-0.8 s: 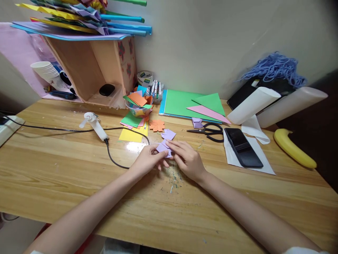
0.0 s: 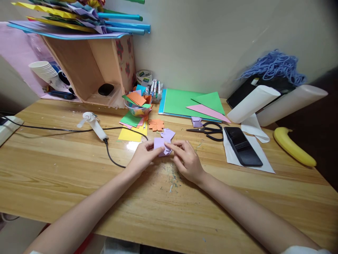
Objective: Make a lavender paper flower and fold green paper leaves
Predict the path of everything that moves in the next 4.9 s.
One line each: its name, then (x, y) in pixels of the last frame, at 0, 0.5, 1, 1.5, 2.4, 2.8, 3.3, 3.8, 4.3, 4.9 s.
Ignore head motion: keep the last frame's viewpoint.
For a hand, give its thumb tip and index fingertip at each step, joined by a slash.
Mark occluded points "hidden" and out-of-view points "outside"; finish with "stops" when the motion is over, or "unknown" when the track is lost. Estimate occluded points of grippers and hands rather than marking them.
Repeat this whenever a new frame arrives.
folded lavender paper petal: (162, 147) (166, 151) (168, 150) (167, 150) (165, 149) (167, 150) (166, 148) (170, 152) (175, 165) (175, 165)
left hand: (166, 147)/(167, 143) (168, 155)/(162, 160) (168, 154)/(165, 159) (166, 154)/(162, 158) (168, 153)/(162, 158) (166, 154)/(162, 158) (164, 151)/(159, 156) (168, 157)/(165, 161) (171, 153)/(171, 148) (174, 158)/(177, 156)
right hand: (175, 154)/(165, 144) (169, 151)/(170, 151) (169, 151)/(169, 151) (173, 146)/(171, 152) (171, 148)/(168, 146) (173, 146)/(169, 151) (176, 143)/(174, 144) (186, 135)/(186, 144) (178, 146)/(178, 139) (174, 154)/(173, 144)

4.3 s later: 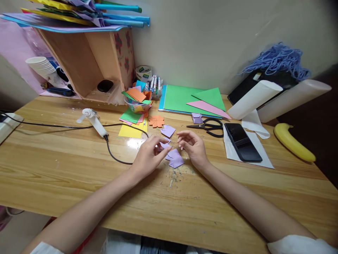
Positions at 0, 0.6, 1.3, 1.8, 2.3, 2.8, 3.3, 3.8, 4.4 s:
left hand: (171, 148)/(171, 144) (174, 153)/(177, 152) (173, 149)/(174, 150) (170, 155)/(169, 157) (167, 149)/(166, 150) (171, 153)/(171, 156) (171, 155)/(170, 157) (170, 149)/(170, 152) (164, 145)/(165, 146)
right hand: (178, 142)/(177, 135) (174, 150)/(173, 140) (174, 146)/(179, 143) (174, 155)/(176, 156) (174, 155)/(176, 157) (173, 154)/(177, 156) (173, 156)/(176, 156) (174, 151)/(178, 153) (173, 152)/(177, 153)

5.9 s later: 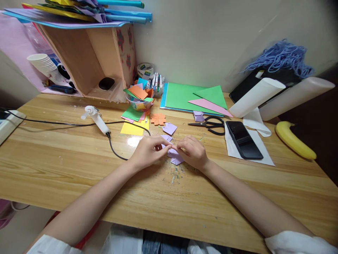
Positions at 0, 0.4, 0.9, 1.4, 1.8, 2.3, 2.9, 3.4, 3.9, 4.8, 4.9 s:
left hand: (171, 147)/(173, 149) (166, 143)/(166, 145) (173, 149)/(175, 152) (173, 151)/(171, 154) (172, 145)/(171, 151) (167, 139)/(170, 139) (173, 149)/(174, 139) (161, 140)/(163, 136) (159, 139)/(161, 137) (153, 137)/(156, 132) (154, 138)/(157, 133)
right hand: (174, 147)/(177, 151) (173, 149)/(178, 152) (175, 149)/(178, 151) (174, 151)/(178, 153) (172, 150)/(172, 144) (183, 132)/(179, 134) (184, 129)/(181, 132) (180, 133)/(181, 138) (178, 133)/(177, 135) (135, 85)/(138, 88) (142, 93)/(140, 85)

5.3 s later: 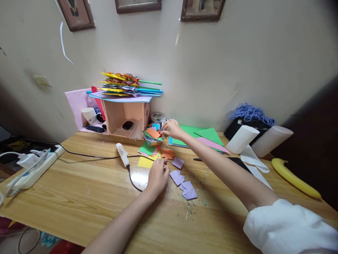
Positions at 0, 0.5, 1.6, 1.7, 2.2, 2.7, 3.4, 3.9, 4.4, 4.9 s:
left hand: (167, 166)/(169, 162) (158, 154)/(161, 154) (158, 151)/(159, 152) (157, 152)/(159, 152) (149, 147)/(158, 145) (150, 150)/(159, 146) (154, 151)/(161, 149) (158, 153)/(163, 150) (176, 174)/(177, 167) (178, 177)/(177, 173)
right hand: (160, 132)/(162, 134) (154, 134)/(158, 138) (157, 144)/(154, 145) (155, 151)/(154, 150) (156, 135)/(153, 139) (153, 130)/(150, 130) (153, 133)/(153, 133) (155, 134)/(154, 136) (168, 143)/(169, 148) (189, 197)/(184, 183)

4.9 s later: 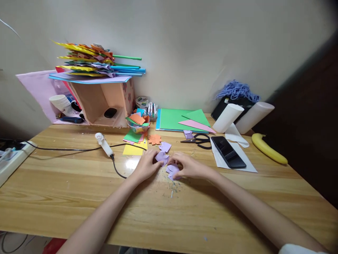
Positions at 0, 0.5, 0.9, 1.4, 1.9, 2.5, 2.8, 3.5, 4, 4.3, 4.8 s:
folded lavender paper petal: (173, 171) (173, 157) stops
folded lavender paper petal: (162, 157) (158, 149) stops
folded lavender paper petal: (189, 135) (188, 134) (172, 136) (123, 165) (93, 171) (92, 171) (93, 171) (93, 171) (91, 172) (91, 171) (87, 170)
white hot glue gun: (104, 145) (104, 145) (104, 145) (104, 145) (104, 146) (109, 157) (110, 159) (111, 159) (110, 159) (111, 159) (113, 150)
left hand: (164, 162)/(162, 158) (155, 149)/(153, 143) (156, 148)/(156, 142) (119, 162)/(124, 155) (90, 164)/(92, 163) (88, 166)/(88, 167) (89, 167)/(90, 167) (90, 167)/(90, 168) (88, 166)/(89, 167) (87, 166)/(88, 167) (82, 165)/(84, 166)
right hand: (174, 179)/(169, 167) (190, 137)/(187, 134) (178, 142)/(174, 144) (132, 171)/(125, 175) (104, 155)/(106, 150) (109, 165)/(110, 167) (110, 167)/(110, 166) (109, 168)/(107, 165) (108, 168)/(106, 167) (109, 168)/(106, 166) (109, 159)/(110, 161)

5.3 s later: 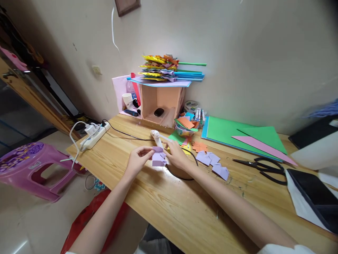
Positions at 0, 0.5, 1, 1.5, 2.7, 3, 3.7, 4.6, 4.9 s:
folded lavender paper petal: (159, 157) (201, 162) (201, 167) (202, 170) (203, 177) (204, 179) (204, 180) (205, 170) (203, 167)
left hand: (155, 152)/(155, 150) (200, 156)/(201, 156) (197, 160)/(202, 160) (202, 163)/(203, 165) (206, 172)/(204, 165) (207, 173)/(203, 175) (206, 175)/(202, 176) (201, 166)/(197, 167) (204, 172)/(200, 168)
right hand: (164, 149)/(163, 147) (210, 166)/(206, 160) (212, 166)/(209, 164) (212, 167)/(211, 168) (206, 175)/(207, 176) (206, 175)/(206, 176) (205, 178)/(206, 180) (204, 178)/(203, 172) (215, 168)/(215, 164)

